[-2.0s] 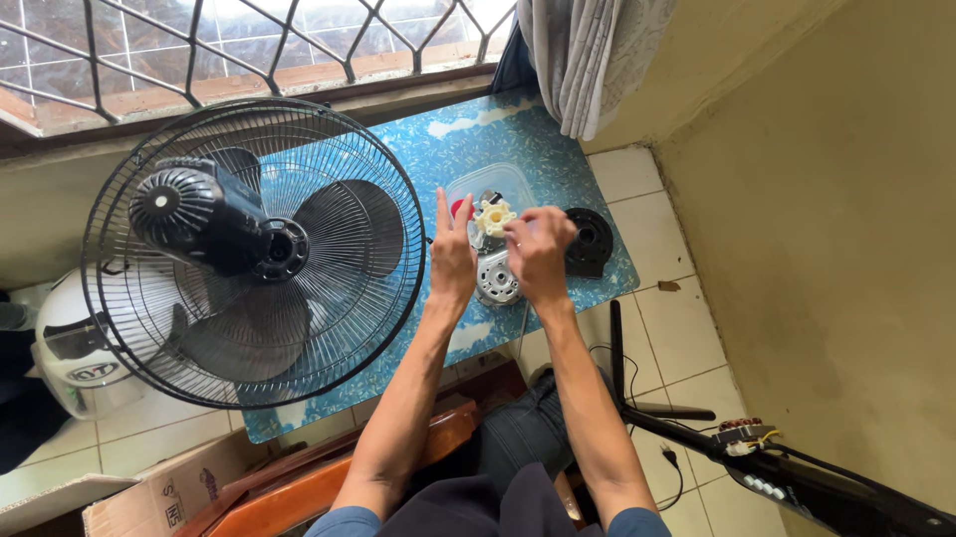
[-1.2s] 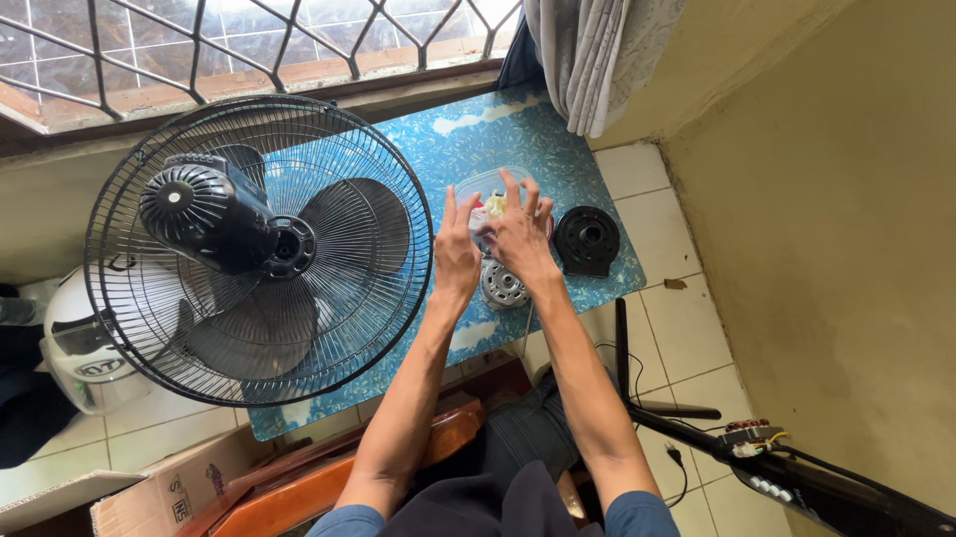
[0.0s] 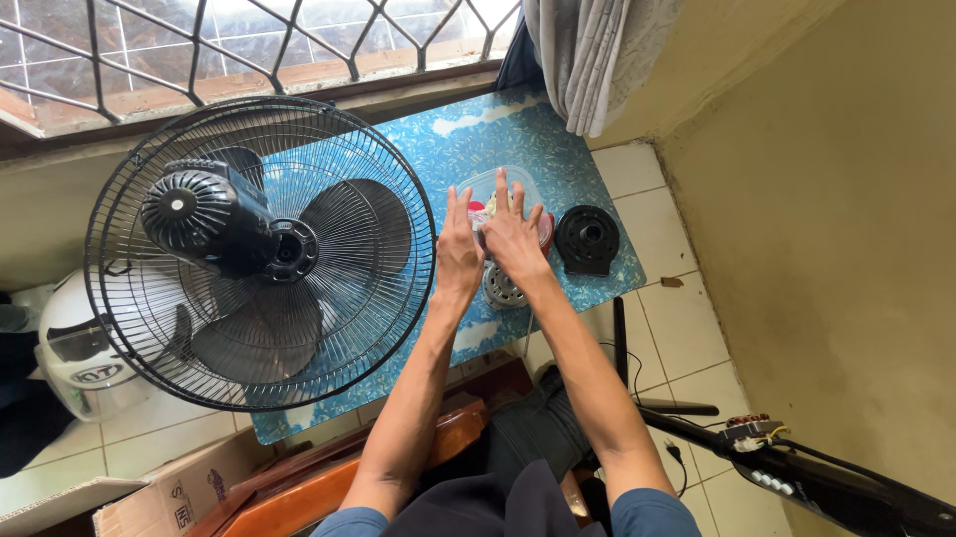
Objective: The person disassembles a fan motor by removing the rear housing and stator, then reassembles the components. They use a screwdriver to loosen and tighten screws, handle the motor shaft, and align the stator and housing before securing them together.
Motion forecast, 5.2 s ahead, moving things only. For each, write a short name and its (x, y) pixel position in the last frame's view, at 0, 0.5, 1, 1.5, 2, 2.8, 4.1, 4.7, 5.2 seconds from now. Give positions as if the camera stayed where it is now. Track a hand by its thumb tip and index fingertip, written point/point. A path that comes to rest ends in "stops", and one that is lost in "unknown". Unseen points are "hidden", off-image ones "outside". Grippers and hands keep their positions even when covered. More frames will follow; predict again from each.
left hand: (475, 225)/(463, 187) (476, 229)/(468, 189) (471, 231)/(467, 190) (472, 226)/(471, 188) (479, 228)/(486, 188) (792, 382)/(804, 374) outside stops
right hand: (488, 229)/(492, 222) (494, 235)/(493, 224) (498, 240)/(497, 230) (498, 248)/(500, 239) (505, 229)/(507, 222) (826, 420)/(846, 413) outside outside outside

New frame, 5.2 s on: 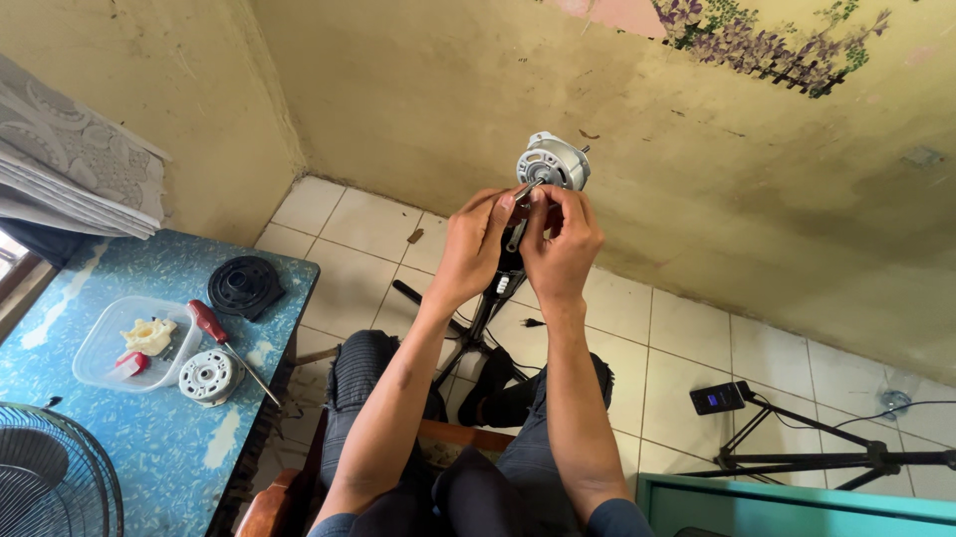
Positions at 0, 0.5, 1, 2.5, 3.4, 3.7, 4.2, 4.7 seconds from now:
red-handled screwdriver: (224, 340) (224, 340) (224, 340) (224, 340) (240, 323) (243, 320) (259, 291) (425, 228)
silver motor housing with shaft: (553, 167) (551, 166) (551, 170) (530, 159) stops
left hand: (508, 197)/(522, 188) (522, 209)/(528, 183) (526, 219)/(535, 188) (347, 241)/(351, 239) (235, 340)/(219, 323) (240, 342)/(223, 323) (243, 317)/(223, 300) (378, 252)/(368, 228)
right hand: (537, 192)/(540, 194) (542, 193)/(540, 198) (545, 202)/(534, 212) (413, 236)/(415, 225) (251, 334)/(257, 323) (251, 325)/(260, 319) (258, 294)/(276, 292) (433, 242)/(441, 223)

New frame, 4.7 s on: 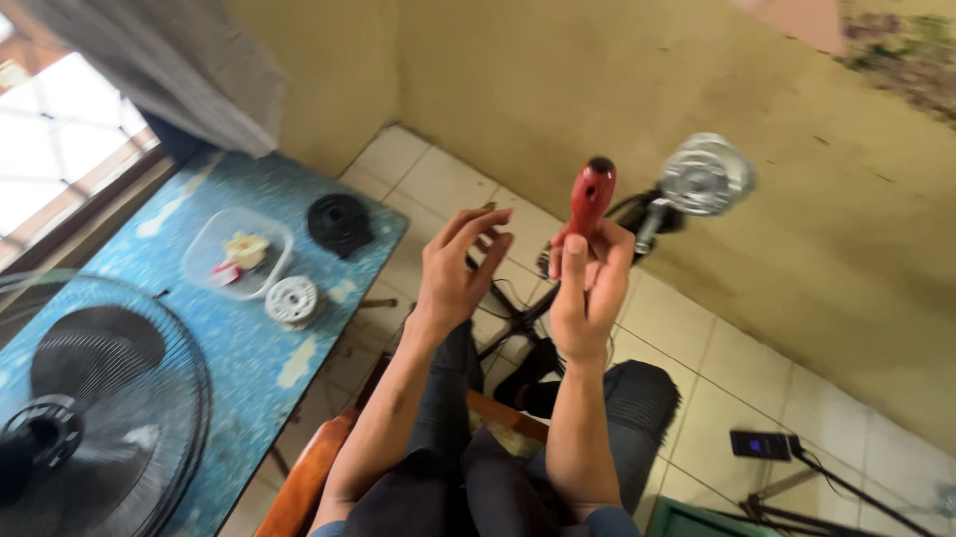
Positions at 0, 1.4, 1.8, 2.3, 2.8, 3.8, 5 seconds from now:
red-handled screwdriver: (580, 227) (741, 250) (720, 241) (761, 242) (761, 241) (787, 251) (779, 263)
left hand: (506, 236)/(505, 210) (644, 206)/(649, 192) (642, 205)/(647, 190) (642, 203)/(647, 186) (630, 188)/(638, 183) (642, 205)/(655, 188) (626, 186)/(635, 185)
right hand: (576, 241)/(584, 222) (687, 247)/(694, 236) (681, 240)/(690, 229) (690, 239)/(691, 231) (692, 238)/(694, 227) (693, 241)/(701, 234) (696, 246)/(678, 240)

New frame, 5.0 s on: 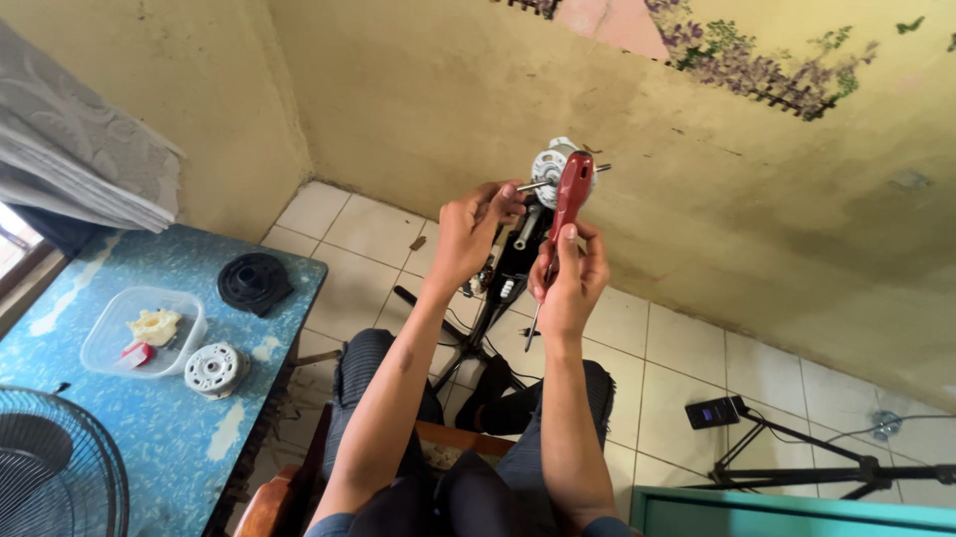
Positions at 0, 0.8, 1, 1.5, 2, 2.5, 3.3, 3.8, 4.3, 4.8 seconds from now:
red-handled screwdriver: (563, 222) (238, 290) (255, 272) (273, 290) (249, 288) (236, 294) stops
clear plastic parts container: (143, 333) (143, 333) (143, 333) (165, 305) (150, 302) (140, 301) (164, 301) (176, 300) (174, 298) (185, 298)
left hand: (507, 187)/(518, 185) (204, 301)/(189, 280) (192, 316)/(168, 300) (199, 356)/(196, 328) (192, 316)/(194, 315) (178, 313)/(177, 309) (192, 333)/(195, 327) (192, 337)/(177, 319) (183, 331)/(175, 319) (193, 338)/(172, 317)
right hand: (571, 228)/(558, 227) (244, 287)/(247, 278) (254, 279)/(253, 274) (276, 298)/(274, 283) (268, 304)/(260, 288) (235, 292)/(241, 290) (210, 300)/(197, 292) (224, 311)/(213, 305) (217, 320)/(208, 307) (214, 318)/(206, 307)

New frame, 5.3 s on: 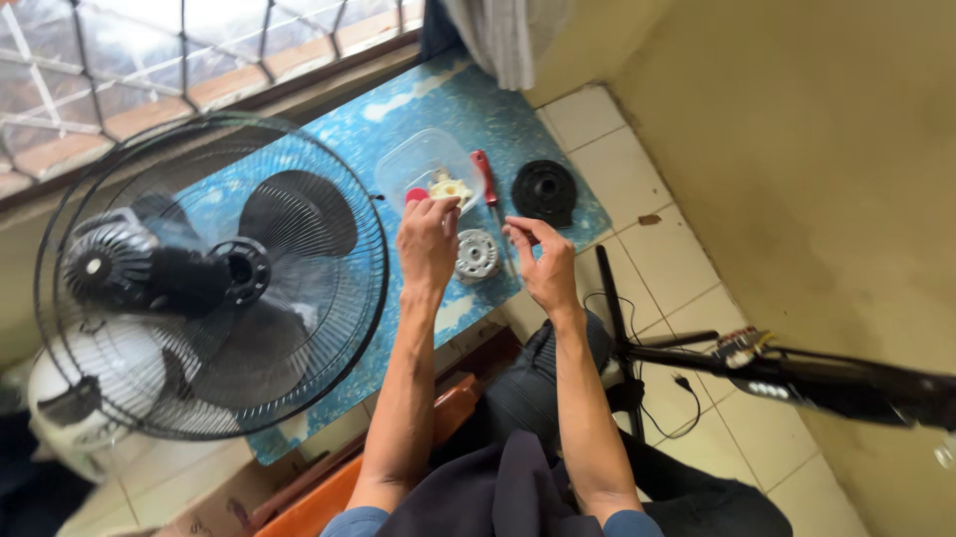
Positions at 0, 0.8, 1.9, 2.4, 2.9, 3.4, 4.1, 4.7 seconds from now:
copper-wound stator with cable: (741, 348) (741, 348) (750, 357) (736, 354) (725, 336) (801, 365) stops
left hand: (456, 208)/(455, 200) (675, 323)/(703, 316) (743, 370)/(749, 331) (736, 362)/(733, 336) (719, 321)/(728, 310) (804, 334)/(805, 351) (799, 342)/(803, 330) (803, 345)/(806, 327)
right hand: (511, 228)/(508, 217) (755, 373)/(755, 360) (757, 393)/(765, 379) (753, 393)/(769, 378) (907, 481)/(910, 462) (938, 448)/outside outside outside

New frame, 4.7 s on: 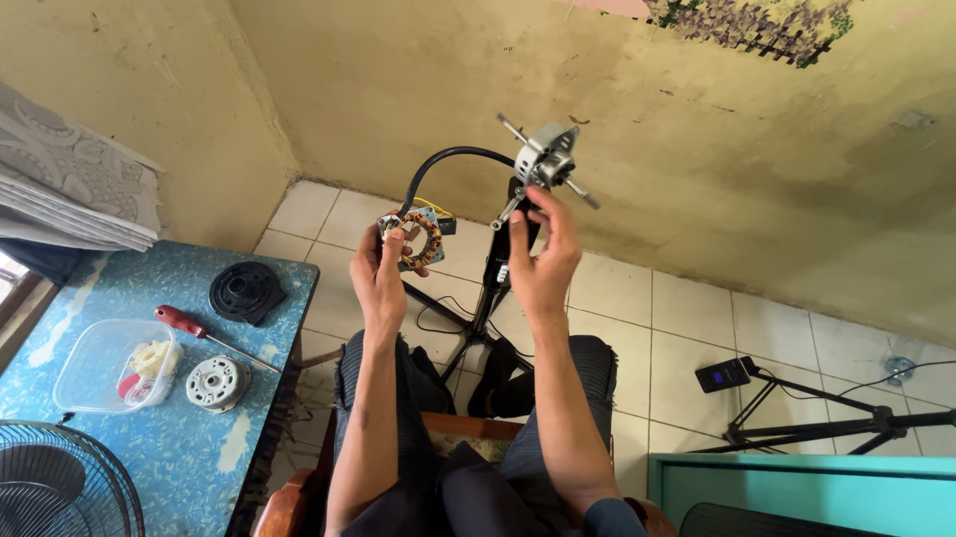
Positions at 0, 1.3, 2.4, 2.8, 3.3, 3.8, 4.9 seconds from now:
copper-wound stator with cable: (412, 239) (423, 250) (407, 206) (411, 215) (428, 174) (492, 92) (626, 145)
left hand: (394, 230)/(402, 216) (403, 240)/(414, 222) (402, 195)/(392, 172) (415, 202)/(402, 188) (438, 157)/(424, 161) (508, 88)/(495, 61) (595, 196)/(644, 185)
right hand: (516, 212)/(530, 192) (515, 243)/(514, 230) (589, 229)/(588, 216) (590, 217)/(590, 207) (571, 155)/(573, 131) (566, 160)/(566, 136) (641, 170)/(629, 149)

